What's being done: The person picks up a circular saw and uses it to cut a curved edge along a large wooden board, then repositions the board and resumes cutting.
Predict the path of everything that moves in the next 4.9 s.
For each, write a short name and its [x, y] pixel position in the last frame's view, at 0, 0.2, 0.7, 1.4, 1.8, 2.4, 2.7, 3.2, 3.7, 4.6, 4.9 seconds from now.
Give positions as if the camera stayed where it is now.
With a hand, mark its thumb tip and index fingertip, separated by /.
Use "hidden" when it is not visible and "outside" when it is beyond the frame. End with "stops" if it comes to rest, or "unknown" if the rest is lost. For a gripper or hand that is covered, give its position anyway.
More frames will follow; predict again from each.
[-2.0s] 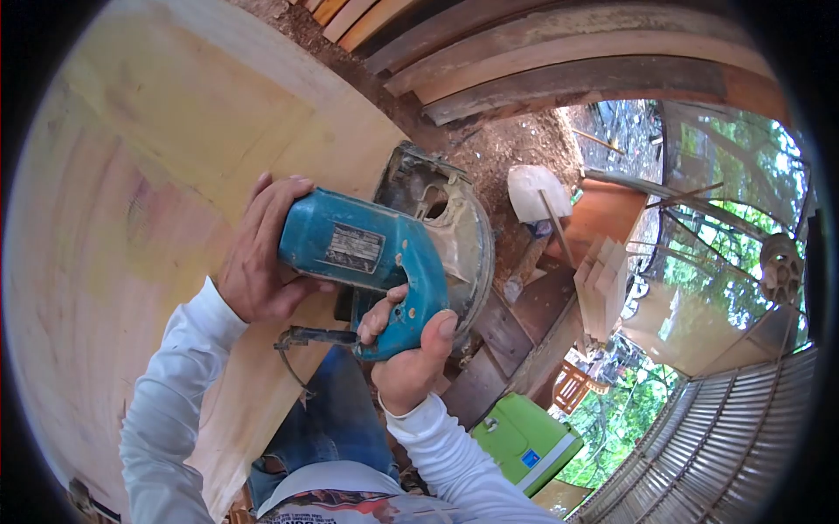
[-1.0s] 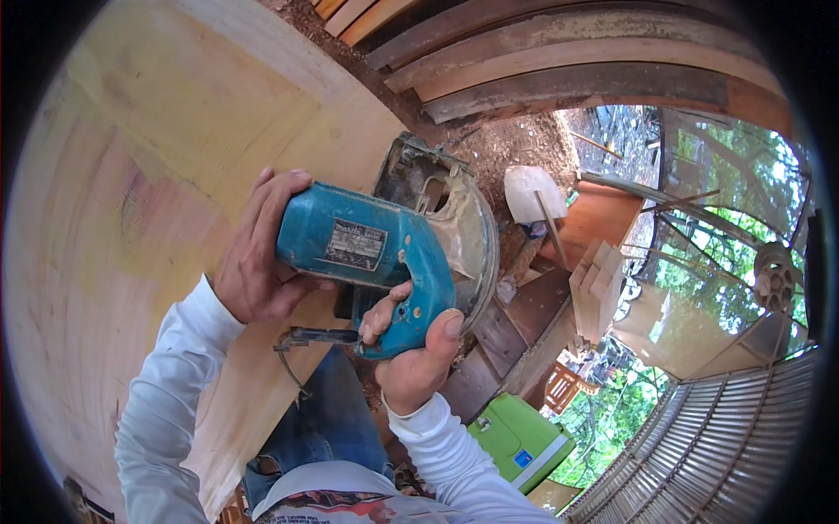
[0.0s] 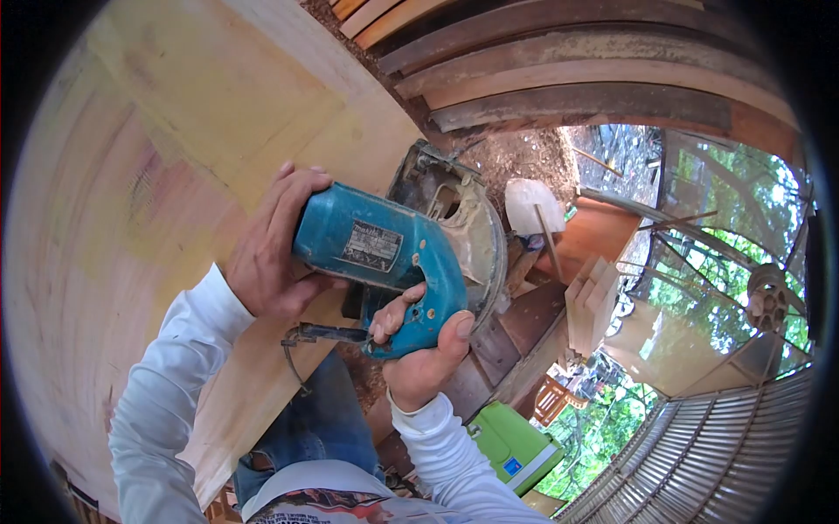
teal circular saw: [410, 250] [411, 250] [411, 251] [414, 251] [416, 249] [419, 243] [420, 237] [423, 228] [428, 238] [418, 262] [418, 260]
left hand: [333, 280]/[329, 174] [332, 280]/[330, 175] [331, 280]/[328, 179] [335, 281]/[331, 182] [339, 280]/[333, 182] [344, 275]/[335, 181] [343, 273]/[333, 174] [346, 259]/[335, 163] [351, 264]/[344, 167] [349, 298]/[332, 201] [351, 297]/[330, 203]
right hand: [482, 322]/[410, 291] [482, 322]/[409, 291] [483, 321]/[410, 293] [481, 321]/[415, 289] [483, 318]/[418, 289] [487, 308]/[423, 281] [488, 300]/[426, 276] [494, 276]/[431, 262] [497, 286]/[441, 252] [483, 314]/[425, 294] [485, 314]/[425, 295]

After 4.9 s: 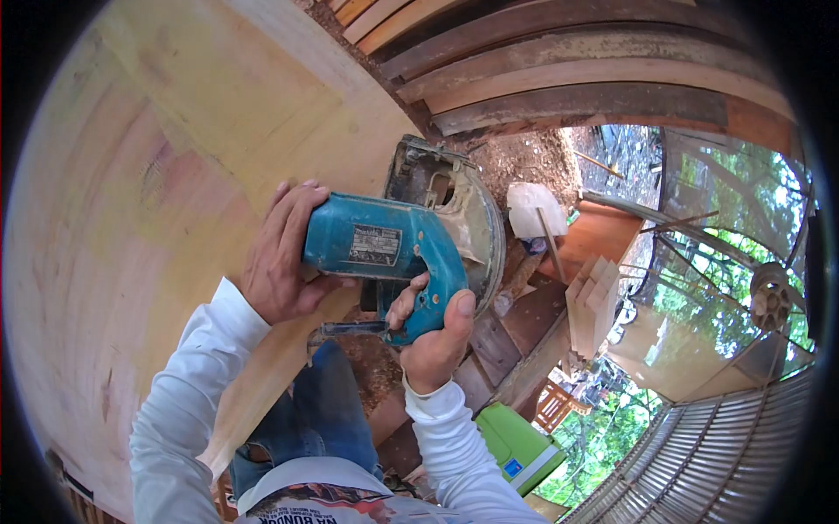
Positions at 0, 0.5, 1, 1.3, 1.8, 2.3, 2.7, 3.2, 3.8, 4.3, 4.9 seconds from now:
teal circular saw: [408, 244] [409, 241] [408, 241] [407, 241] [411, 240] [412, 241] [410, 242] [414, 242] [415, 241] [416, 238] [417, 225]
left hand: [345, 282]/[325, 187] [344, 279]/[327, 187] [344, 280]/[326, 189] [342, 279]/[326, 188] [347, 283]/[324, 192] [348, 284]/[325, 193] [347, 286]/[324, 195] [351, 286]/[326, 204] [350, 287]/[329, 205] [353, 283]/[329, 205] [355, 272]/[328, 189]
right hand: [474, 295]/[416, 279] [477, 297]/[417, 281] [475, 296]/[416, 278] [477, 296]/[417, 282] [479, 296]/[419, 281] [477, 294]/[420, 279] [480, 296]/[421, 282] [483, 296]/[426, 282] [484, 294]/[429, 279] [486, 287]/[431, 275] [489, 269]/[433, 261]

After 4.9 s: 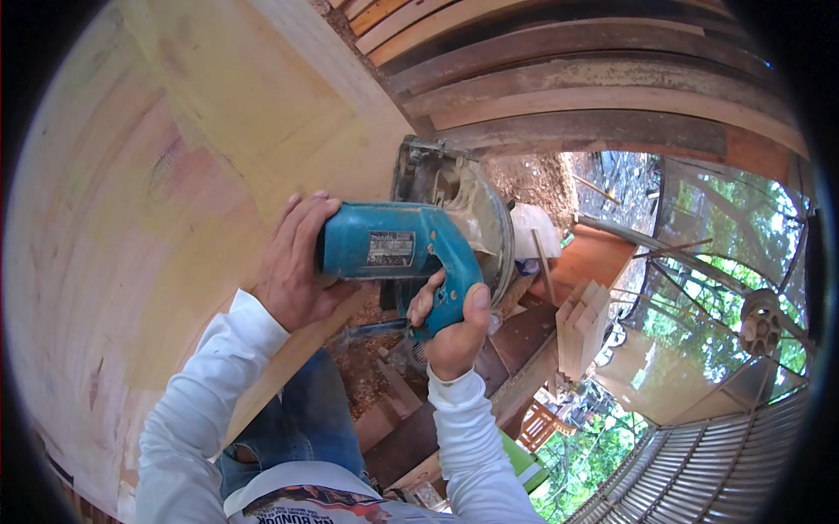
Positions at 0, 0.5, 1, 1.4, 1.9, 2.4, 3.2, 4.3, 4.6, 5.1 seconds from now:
teal circular saw: [419, 241] [422, 247] [418, 259] [417, 258] [418, 257] [420, 253] [427, 257] [420, 268] stops
left hand: [355, 282]/[337, 200] [357, 284]/[342, 198] [356, 299]/[335, 216] [355, 300]/[335, 218] [354, 301]/[334, 220] [356, 300]/[337, 222] [362, 297]/[343, 219] [367, 310]/[339, 241] stops
right hand: [486, 288]/[433, 277] [485, 294]/[431, 281] [480, 311]/[427, 295] [481, 312]/[425, 297] [482, 311]/[428, 296] [483, 309]/[433, 292] [489, 301]/[439, 277] [487, 311]/[435, 300] stops

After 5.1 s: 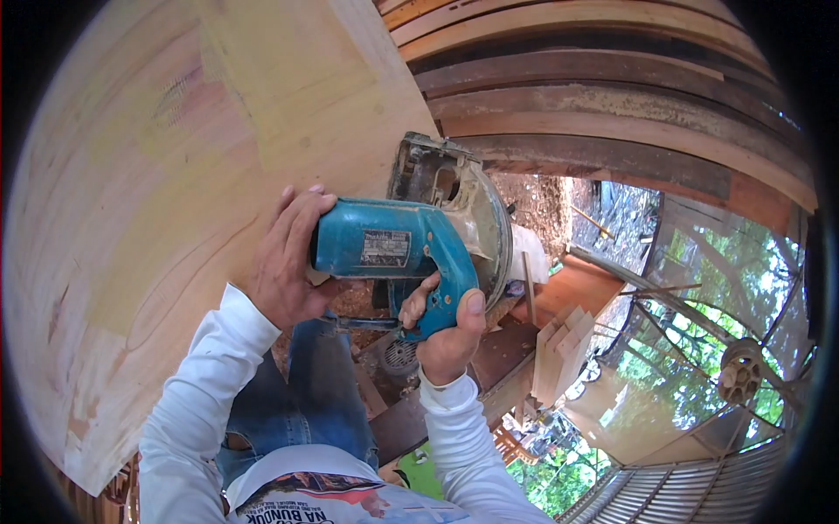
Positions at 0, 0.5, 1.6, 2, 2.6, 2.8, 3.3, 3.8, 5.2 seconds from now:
teal circular saw: [416, 238] [417, 234] [426, 224] [421, 241] [424, 240] [426, 240] [423, 243] [424, 240] [514, 289]
left hand: [351, 280]/[334, 197] [348, 280]/[333, 200] [366, 269]/[340, 192] [361, 287]/[337, 212] [369, 289]/[340, 219] [370, 287]/[341, 219] [369, 291]/[342, 224] [363, 286]/[340, 221] [289, 330]/[274, 285]
right hand: [482, 295]/[427, 279] [484, 293]/[430, 279] [494, 264]/[442, 259] [487, 292]/[435, 281] [493, 286]/[442, 277] [496, 284]/[443, 275] [495, 291]/[443, 280] [496, 287]/[443, 277] [551, 312]/[516, 297]

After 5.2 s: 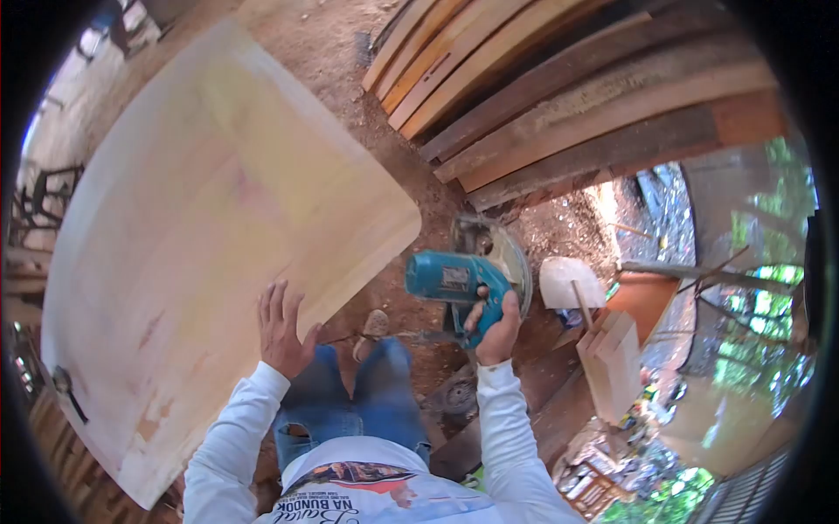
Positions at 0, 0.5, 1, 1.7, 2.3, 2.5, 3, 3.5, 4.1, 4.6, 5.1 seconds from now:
teal circular saw: [476, 279] [485, 346] [490, 361] [498, 362] [486, 439] [606, 439] hidden hidden outside outside outside
left hand: [316, 327]/[301, 292] [409, 246]/[424, 214] [371, 350]/[368, 337] [291, 399]/[285, 389] [310, 433]/[280, 410] [329, 423]/[290, 393] [400, 356]/[367, 336] [404, 269]/[374, 250] [323, 318]/[305, 317] [299, 267]/[290, 273] [160, 216]/[148, 217]
right hand: [514, 291]/[483, 286] [502, 355]/[481, 354] [505, 367]/[486, 368] [526, 354]/[511, 359] [602, 442]/[555, 434] [764, 439]/[708, 446] unknown

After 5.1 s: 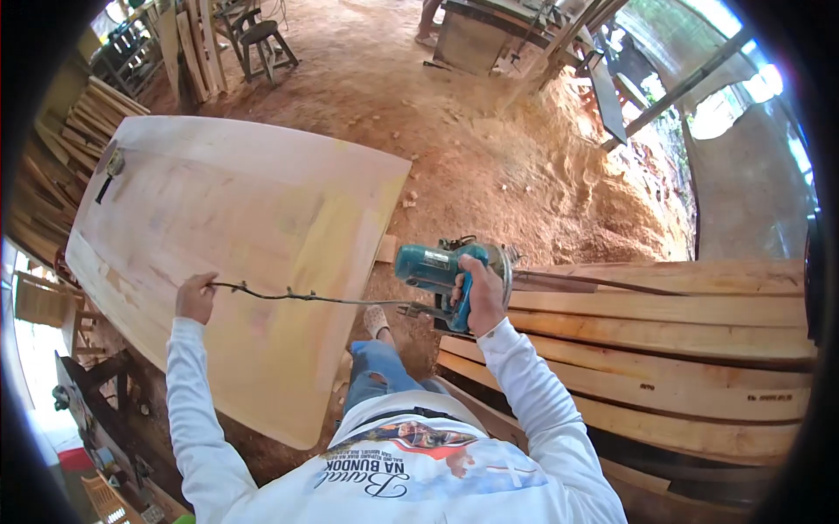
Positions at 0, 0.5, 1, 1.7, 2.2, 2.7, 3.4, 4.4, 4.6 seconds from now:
teal circular saw: [455, 276] [415, 202] [400, 207] [394, 191] [393, 187] [391, 185] stops
left hand: [214, 289]/[210, 276] [279, 260]/[270, 233] [368, 226]/[367, 186] [371, 215]/[361, 173] [373, 213]/[360, 172] stops
right hand: [466, 256]/[462, 266] [414, 207]/[414, 205] [390, 221]/[395, 215] [404, 196]/[392, 203] [403, 191]/[391, 201] [403, 188]/[391, 201] stops

